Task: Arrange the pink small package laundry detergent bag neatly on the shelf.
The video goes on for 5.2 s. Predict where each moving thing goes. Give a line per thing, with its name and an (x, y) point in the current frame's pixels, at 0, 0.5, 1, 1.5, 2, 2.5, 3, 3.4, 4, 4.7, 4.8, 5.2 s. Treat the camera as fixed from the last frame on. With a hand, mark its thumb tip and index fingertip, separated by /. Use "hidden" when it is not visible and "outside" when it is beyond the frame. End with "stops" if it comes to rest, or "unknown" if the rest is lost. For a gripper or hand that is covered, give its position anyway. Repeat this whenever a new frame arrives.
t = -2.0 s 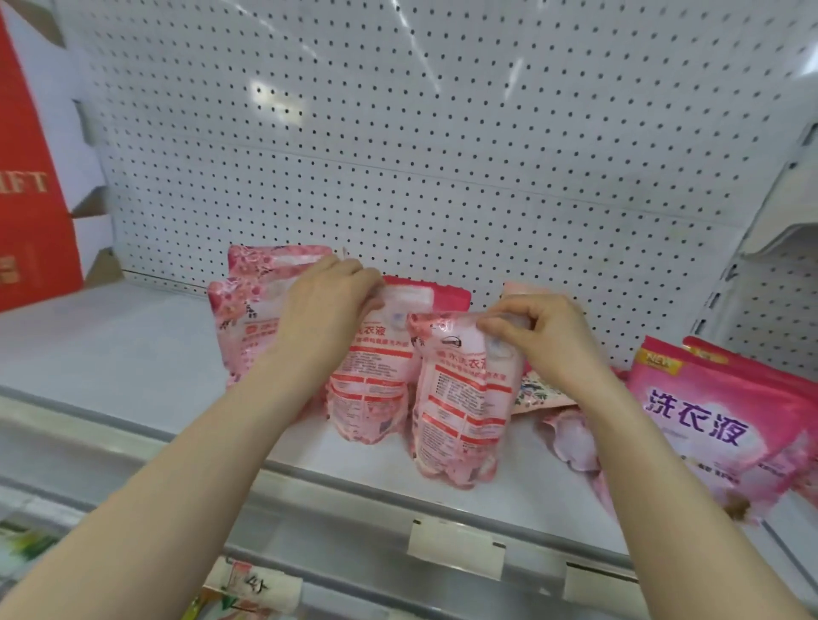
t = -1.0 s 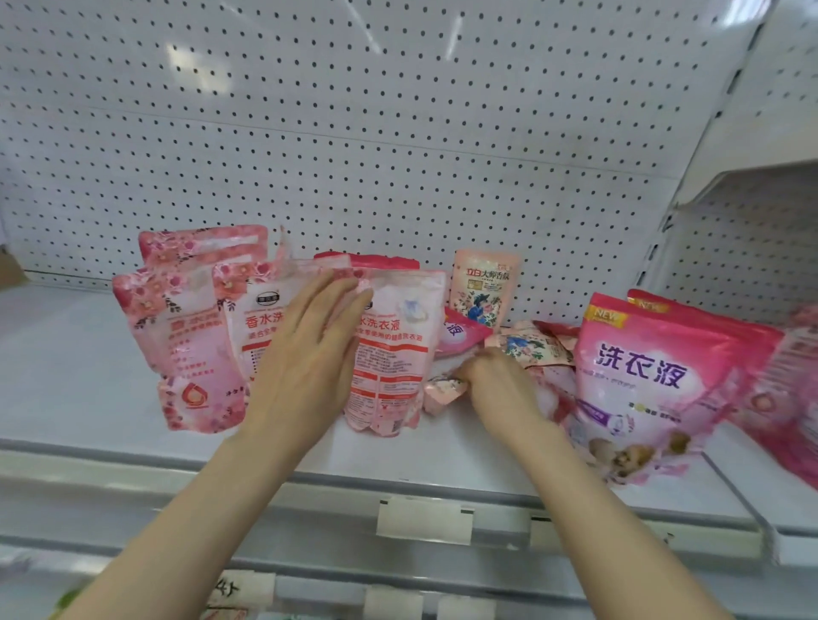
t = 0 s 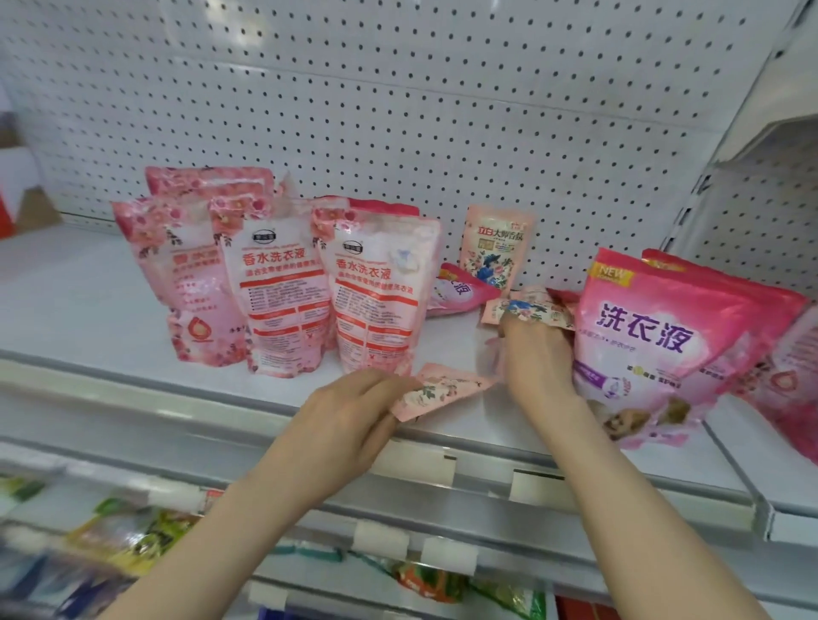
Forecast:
small peach detergent pouch: (438, 390) (430, 418) (353, 360) (342, 334) (358, 343) (340, 309) (312, 321) (310, 320) (304, 316) stops
small peach detergent pouch: (530, 311) (530, 311) (470, 333) (457, 283) (456, 280) (456, 280) (456, 280) (456, 280) (456, 280) (456, 280) hidden hidden
pale pink perfume detergent bag: (496, 358) (458, 387) (472, 385) (472, 385) (472, 385) (472, 385) (472, 385) (472, 385) (506, 384) (531, 357) (518, 343) (420, 358)
hot pink laundry detergent bag: (645, 352) (645, 352) (645, 352) (645, 352) (645, 352) (645, 352) (645, 352) (645, 352) (637, 355) (632, 357) (612, 353) (482, 305)
left hand: (393, 420)/(416, 389) (405, 412)/(407, 407) (310, 365)/(313, 368) (291, 352)/(307, 343) (309, 354)/(328, 345) (278, 360)/(262, 341) (319, 396)/(319, 348) (362, 396)/(374, 362) (514, 393)/(485, 362) (526, 343)/(510, 307) (514, 348)/(498, 319) (408, 351)/(390, 318)
right hand: (510, 339)/(504, 329) (487, 343)/(480, 356) (485, 362)/(460, 339) (475, 223)/(472, 238) (491, 219)/(484, 207) (353, 250)/(356, 257) (350, 274)/(346, 247) (510, 367)/(506, 349) (645, 377)/(731, 333) (644, 373)/(672, 354) (629, 362)/(648, 368) (501, 305)/(511, 308)

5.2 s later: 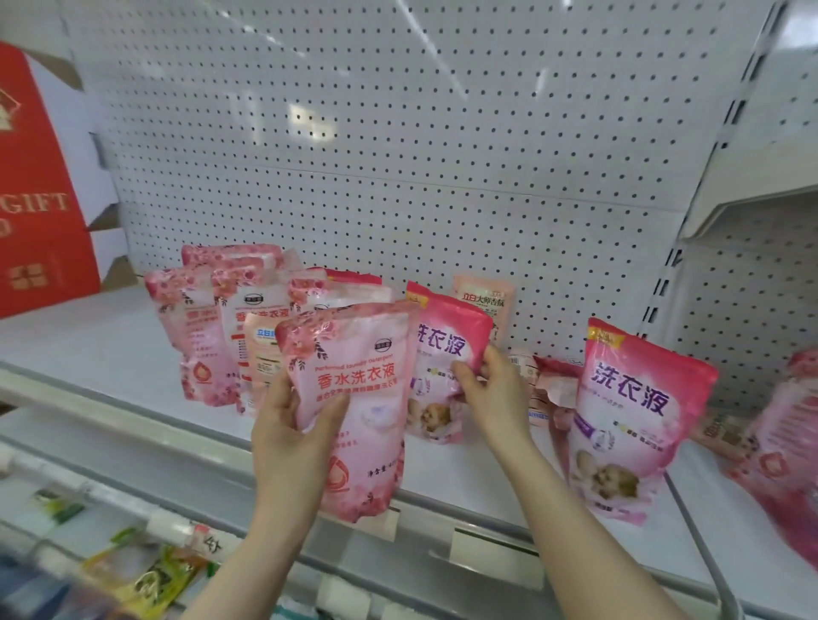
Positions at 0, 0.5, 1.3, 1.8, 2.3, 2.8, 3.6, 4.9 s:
pale pink perfume detergent bag: (358, 407) (376, 391) (401, 380) (398, 381) (392, 382) (396, 381) (397, 382) (388, 376)
hot pink laundry detergent bag: (441, 364) (435, 298) stops
hot pink laundry detergent bag: (633, 422) (633, 422) (633, 422) (633, 422) (633, 422) (633, 422) (633, 422) (521, 383)
hot pink laundry detergent bag: (465, 354) (465, 354) (465, 354) (464, 342) (473, 345) (484, 349) (475, 340) (476, 293)
left hand: (343, 398)/(324, 368) (359, 377)/(349, 350) (364, 340)/(360, 306) (362, 347)/(359, 311) (358, 357)/(338, 305) (360, 354)/(348, 307) (361, 354)/(349, 308) (475, 453)/(467, 396)
right hand: (455, 365)/(464, 368) (429, 336)/(432, 331) (487, 356)/(475, 328) (449, 345)/(454, 345) (474, 303)/(471, 297) (514, 276)/(507, 300) (483, 288)/(481, 284) (516, 320)/(511, 319)

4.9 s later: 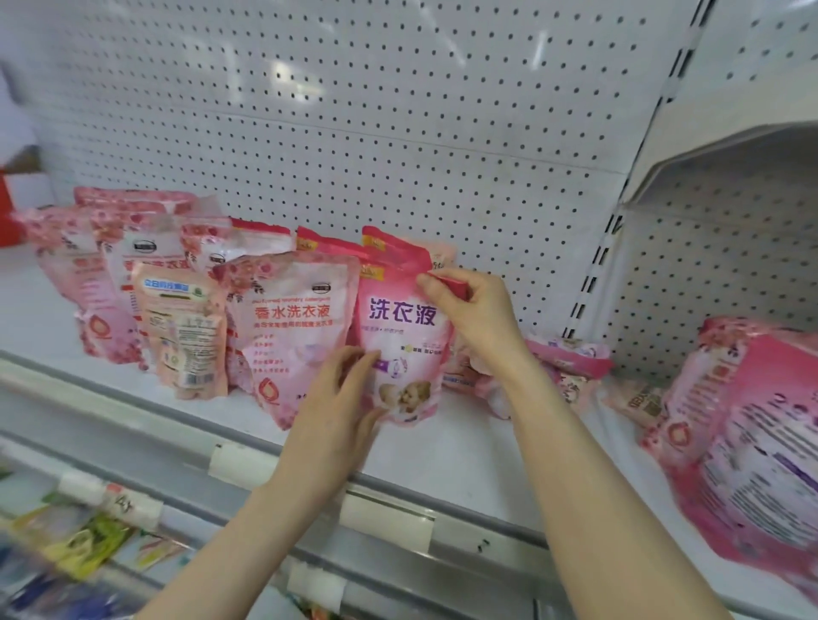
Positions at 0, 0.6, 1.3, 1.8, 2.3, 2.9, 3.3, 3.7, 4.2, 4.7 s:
hot pink laundry detergent bag: (401, 339) (425, 322) stops
hot pink laundry detergent bag: (569, 358) (542, 346) (588, 400) (619, 371) (570, 345) (499, 361) stops
hot pink laundry detergent bag: (505, 394) (505, 394) (505, 394) (505, 394) (505, 394) (505, 394) (505, 394) (539, 417) (582, 470) (560, 465)
small peach detergent pouch: hidden (518, 361) (521, 372) (508, 441) (406, 393) (378, 381) (379, 388) (376, 381) stops
small peach detergent pouch: hidden (596, 402) (596, 402) (596, 402) (596, 402) (596, 402) (596, 402) (596, 402) (617, 426) (596, 399)
left hand: (377, 415)/(373, 357) (481, 393)/(504, 353) (526, 385)/(494, 385) (524, 472)/(472, 371) (408, 401)/(387, 371) (383, 386)/(351, 360) (387, 381)/(340, 340) (444, 412)/(460, 372) (561, 466)/(559, 446) (571, 525)/(547, 494)
right hand: (419, 276)/(415, 275) (588, 343)/(578, 345) (599, 359)/(587, 366) (627, 337)/(630, 330) (586, 320)/(596, 299) (528, 335)/(537, 323) (553, 325)/(543, 327) (543, 425)/(526, 392) (584, 394)/(583, 407) (580, 372)/(607, 346)

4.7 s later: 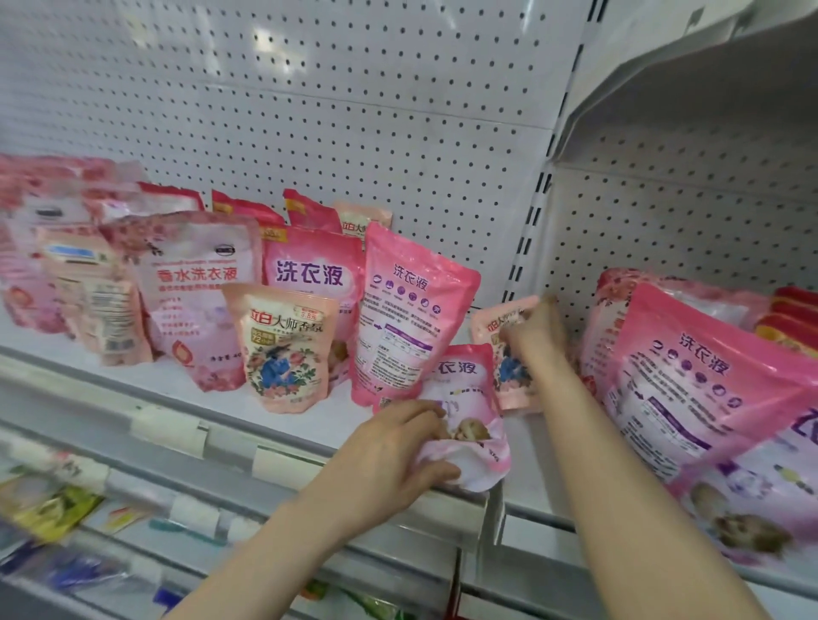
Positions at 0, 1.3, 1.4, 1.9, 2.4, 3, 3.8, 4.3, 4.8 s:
hot pink laundry detergent bag: (406, 320) (388, 345) (386, 348) (384, 348) (423, 349) (515, 354) (553, 351) stops
hot pink laundry detergent bag: (458, 415) (469, 405) (472, 364) (487, 314) (460, 289) stops
small peach detergent pouch: (509, 355) (518, 269) stops
small peach detergent pouch: (385, 313) (385, 313) (385, 313) (385, 313) (385, 313) (385, 313) (402, 323) (384, 341) (316, 352)
left hand: (458, 469)/(443, 443) (373, 272)/(377, 268) (371, 272)/(375, 272) (366, 276)/(374, 264) (434, 271)/(441, 251) (374, 335)/(388, 292) (294, 330)/(276, 279) (281, 324)/(279, 277) (285, 308)/(276, 263)
right hand: (508, 332)/(537, 306) (456, 330)/(479, 347) (468, 289)/(489, 301) (492, 253)/(500, 250) (452, 283)/(452, 275) (577, 301)/(574, 269) (389, 357)/(394, 356) (422, 274)/(418, 286) (336, 279)/(333, 294)

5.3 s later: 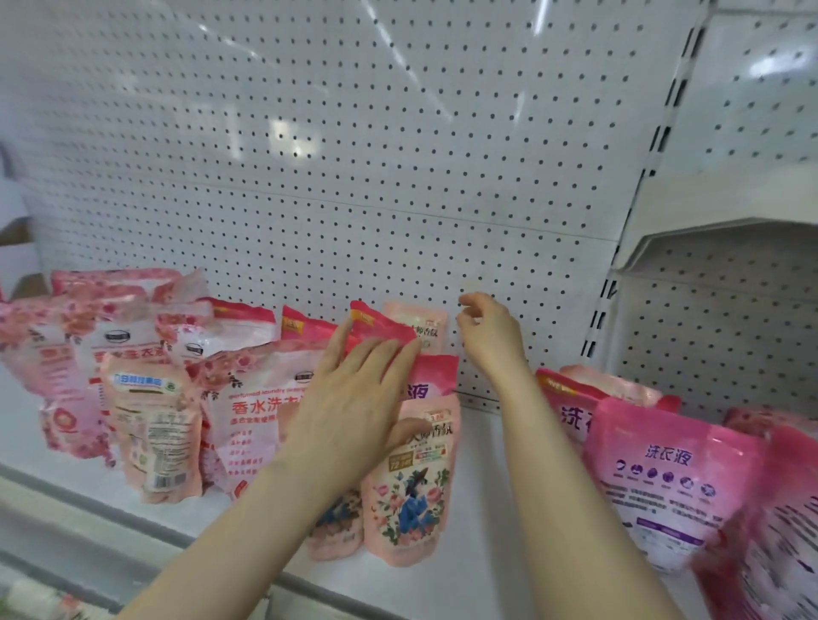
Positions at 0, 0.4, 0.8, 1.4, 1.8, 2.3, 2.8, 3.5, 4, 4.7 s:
hot pink laundry detergent bag: (665, 486) (665, 486) (665, 486) (665, 486) (665, 486) (609, 489) (497, 471) stops
small peach detergent pouch: (620, 387) (620, 387) (620, 387) (620, 387) (630, 416) (643, 453) (657, 492) (604, 430) (576, 408) (576, 408)
small peach detergent pouch: (419, 329) (414, 337) (413, 344) (462, 461) (484, 467) (484, 467) hidden hidden hidden hidden
small peach detergent pouch: hidden hidden hidden hidden hidden hidden hidden hidden (656, 480) (620, 518)
left hand: (426, 429)/(406, 344) (398, 425)/(399, 359) (400, 419)/(401, 358) (407, 417)/(401, 352) (407, 440)/(404, 363) (498, 539)/(497, 447) (499, 525)/(469, 441) (493, 524)/(453, 448) stops
right hand: (465, 312)/(461, 294) (449, 318)/(446, 301) (436, 326)/(439, 318) (491, 392)/(469, 382) (523, 455)/(508, 424) (604, 536)/(625, 502) (602, 492)/(650, 468) (608, 456)/(655, 431) (592, 465)/(600, 436) (595, 578)/(570, 572)

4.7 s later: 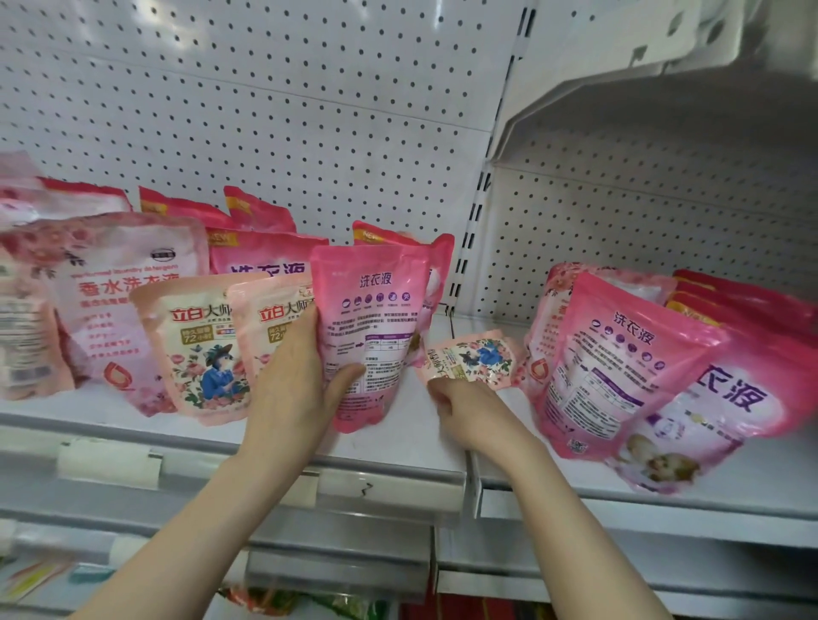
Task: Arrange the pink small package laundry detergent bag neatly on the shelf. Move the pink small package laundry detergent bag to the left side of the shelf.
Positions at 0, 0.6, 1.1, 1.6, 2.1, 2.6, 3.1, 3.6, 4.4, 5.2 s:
hot pink laundry detergent bag: (368, 332) (369, 336) (370, 336) (372, 334) (387, 330) (382, 327) (382, 327) (382, 327) (382, 327) hidden
small peach detergent pouch: (198, 349) (198, 349) (198, 349) (198, 349) (198, 349) (198, 349) (186, 352) (227, 415) outside outside
small peach detergent pouch: (271, 326) (271, 326) (271, 326) (271, 326) (271, 326) (271, 326) (289, 350) (190, 311) (190, 311) hidden
small peach detergent pouch: (473, 362) (450, 355) (480, 321) (465, 340) (466, 343) (467, 342) (499, 373) (432, 435) (97, 474) outside
left hand: (364, 368)/(332, 314) (363, 367)/(334, 314) (364, 366)/(334, 312) (363, 367)/(333, 316) (354, 357)/(344, 309) (290, 375)/(236, 315) (272, 378)/(255, 371) (229, 436)/(225, 407) outside outside
right hand: (454, 410)/(437, 410) (447, 342)/(451, 337) (497, 296)/(507, 278) (483, 330)/(492, 321) (494, 307)/(496, 299) (470, 342)/(479, 349) (481, 379)/(492, 374) (426, 432)/(438, 413) (134, 459)/(145, 425) outside

